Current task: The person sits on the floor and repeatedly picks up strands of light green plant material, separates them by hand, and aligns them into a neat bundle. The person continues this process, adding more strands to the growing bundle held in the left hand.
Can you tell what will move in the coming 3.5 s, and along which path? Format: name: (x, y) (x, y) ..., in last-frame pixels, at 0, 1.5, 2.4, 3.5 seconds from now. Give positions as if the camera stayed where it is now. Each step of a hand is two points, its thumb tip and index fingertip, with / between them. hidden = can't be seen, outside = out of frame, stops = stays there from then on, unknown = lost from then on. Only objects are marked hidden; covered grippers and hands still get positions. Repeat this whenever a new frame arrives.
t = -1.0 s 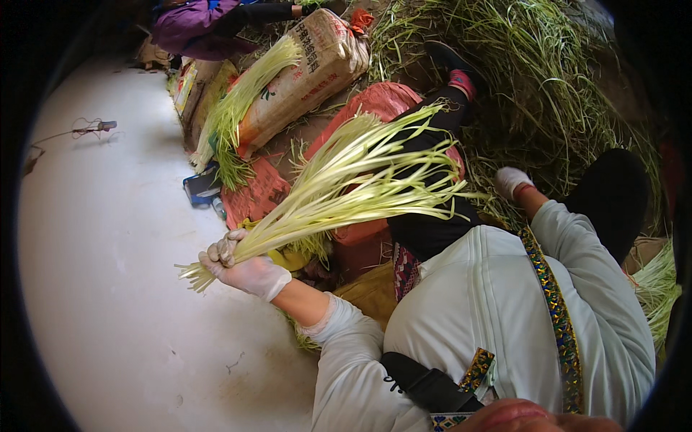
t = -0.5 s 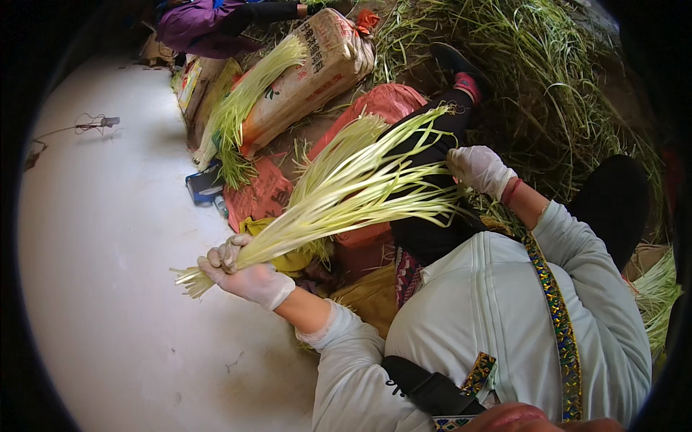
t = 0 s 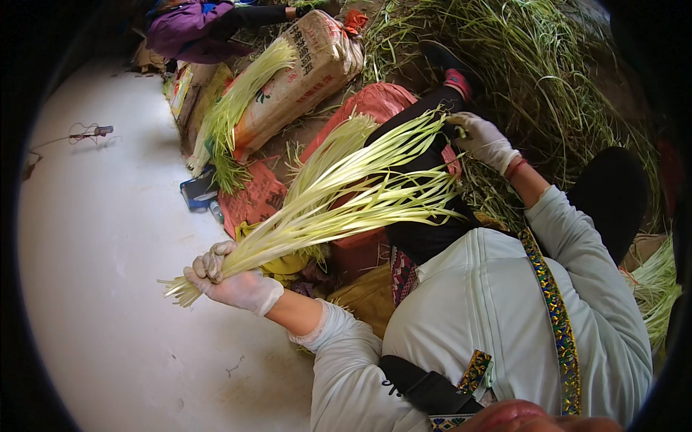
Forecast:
bundle of light green plant strands: (316, 214) (319, 217) (293, 203) outside
left hand: (185, 269)/(206, 277) (191, 238)/(213, 253) (152, 229)/(171, 243) unknown
right hand: (460, 141)/(451, 120) (446, 160)/(447, 159) (447, 167)/(452, 165) (406, 96)/(384, 69)

